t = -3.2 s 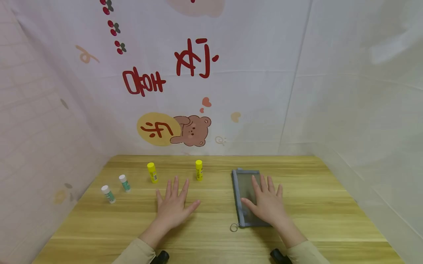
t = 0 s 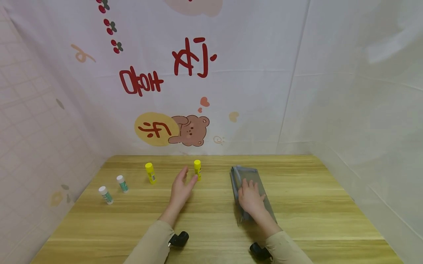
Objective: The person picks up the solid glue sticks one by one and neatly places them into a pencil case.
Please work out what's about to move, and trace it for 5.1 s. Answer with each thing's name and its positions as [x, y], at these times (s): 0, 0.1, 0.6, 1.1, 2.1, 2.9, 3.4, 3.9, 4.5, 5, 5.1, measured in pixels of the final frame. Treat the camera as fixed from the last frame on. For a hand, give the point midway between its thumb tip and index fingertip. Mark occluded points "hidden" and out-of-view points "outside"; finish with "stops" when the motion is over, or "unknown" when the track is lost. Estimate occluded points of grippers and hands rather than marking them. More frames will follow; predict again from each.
yellow glue stick: [198, 170] [198, 170] [198, 170] [197, 170] [199, 173] [203, 177] [208, 180] [216, 181] [223, 184] [228, 187] [228, 188]
left hand: [192, 172] [192, 172] [194, 170] [196, 168] [198, 170] [202, 173] [207, 176] [215, 176] [223, 178] [228, 182] [229, 182]

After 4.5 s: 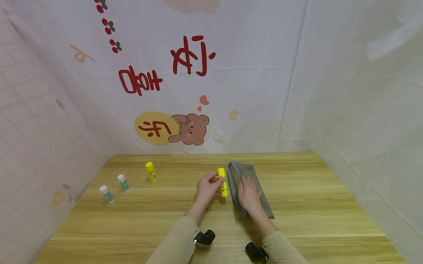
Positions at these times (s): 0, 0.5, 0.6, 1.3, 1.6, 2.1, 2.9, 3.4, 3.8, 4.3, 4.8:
yellow glue stick: [223, 183] [228, 185] [229, 186] [233, 189] hidden hidden hidden hidden hidden hidden hidden
left hand: [223, 177] [228, 180] [229, 180] [230, 182] [230, 183] [228, 184] [211, 179] [197, 176] [182, 173] [168, 174] [157, 176]

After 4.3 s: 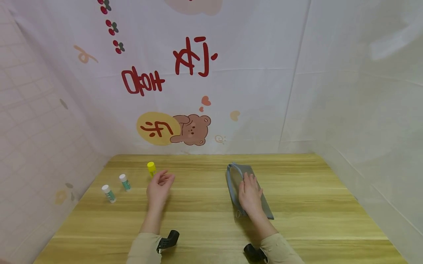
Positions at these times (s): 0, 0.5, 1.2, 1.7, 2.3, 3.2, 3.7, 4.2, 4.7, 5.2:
yellow glue stick: [152, 171] [152, 171] [152, 171] [152, 171] [153, 172] [153, 173] [155, 173] [157, 174] [162, 175] [169, 175]
left hand: [170, 174] [158, 175] [147, 173] [147, 170] [147, 169] [149, 170] [151, 171] [154, 173] [160, 173] [167, 173]

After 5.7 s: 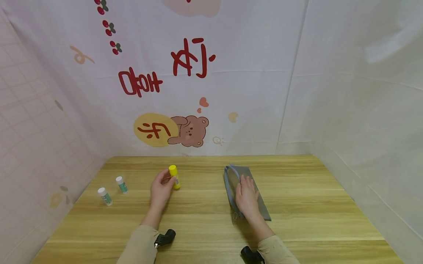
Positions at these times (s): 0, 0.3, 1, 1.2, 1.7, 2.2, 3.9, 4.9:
yellow glue stick: [174, 177] [179, 178] [190, 180] [193, 180] [203, 183] [212, 185] [229, 191] hidden
left hand: [172, 175] [177, 175] [188, 176] [192, 177] [202, 178] [211, 180] [229, 185] [224, 183]

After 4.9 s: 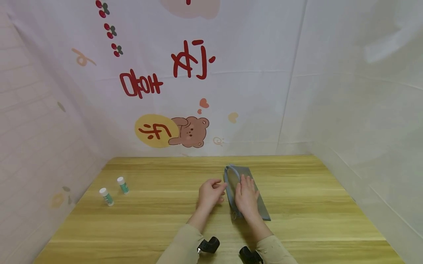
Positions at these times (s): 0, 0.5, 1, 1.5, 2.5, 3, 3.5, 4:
left hand: [224, 183] [216, 184] [201, 184] [181, 186] [139, 189] [119, 192] [102, 194] [95, 193]

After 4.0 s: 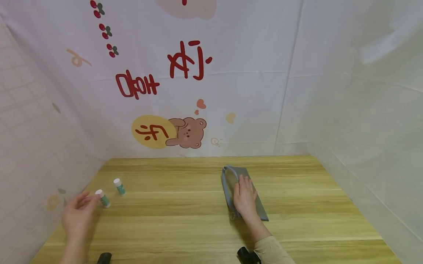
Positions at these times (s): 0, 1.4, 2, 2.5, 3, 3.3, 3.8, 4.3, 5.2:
white and green glue stick: [103, 199] [106, 200] [118, 199] [139, 196] [159, 193] [170, 192] [186, 190] [200, 189] [218, 188]
left hand: [91, 195] [104, 198] [117, 196] [137, 192] [157, 187] [169, 187] [186, 185] [200, 184] [219, 182]

